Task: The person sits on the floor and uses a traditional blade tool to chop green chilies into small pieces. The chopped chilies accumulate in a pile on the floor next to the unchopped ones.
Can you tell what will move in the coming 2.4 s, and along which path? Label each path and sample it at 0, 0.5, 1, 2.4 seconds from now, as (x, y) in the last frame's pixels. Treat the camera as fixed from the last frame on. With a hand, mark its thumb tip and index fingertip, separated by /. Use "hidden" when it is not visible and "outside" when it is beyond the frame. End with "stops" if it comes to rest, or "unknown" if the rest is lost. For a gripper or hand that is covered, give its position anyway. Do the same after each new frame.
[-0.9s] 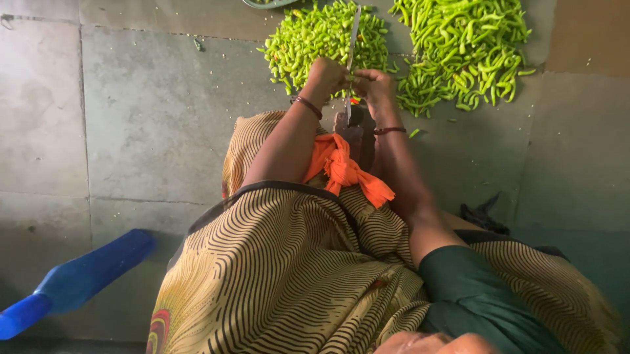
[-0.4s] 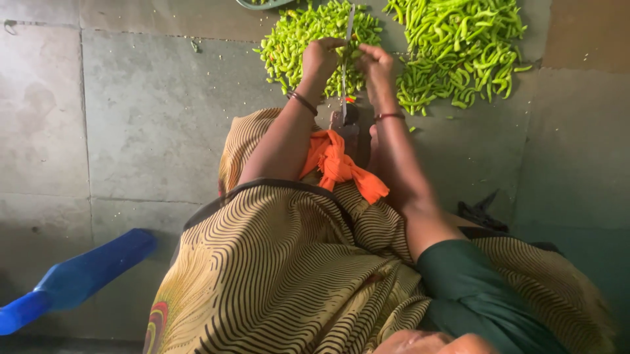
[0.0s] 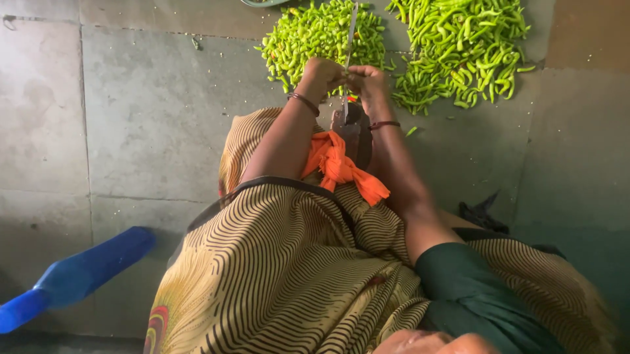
small bunch of green chilies: (345, 75) (352, 52) (346, 71) hidden
left hand: (337, 82)/(335, 77) (333, 48)/(338, 39) (340, 79)/(333, 81) (339, 36)/(339, 33)
right hand: (349, 75)/(349, 69) (361, 59)/(359, 49) (351, 71)/(351, 66) (417, 104)/(424, 98)

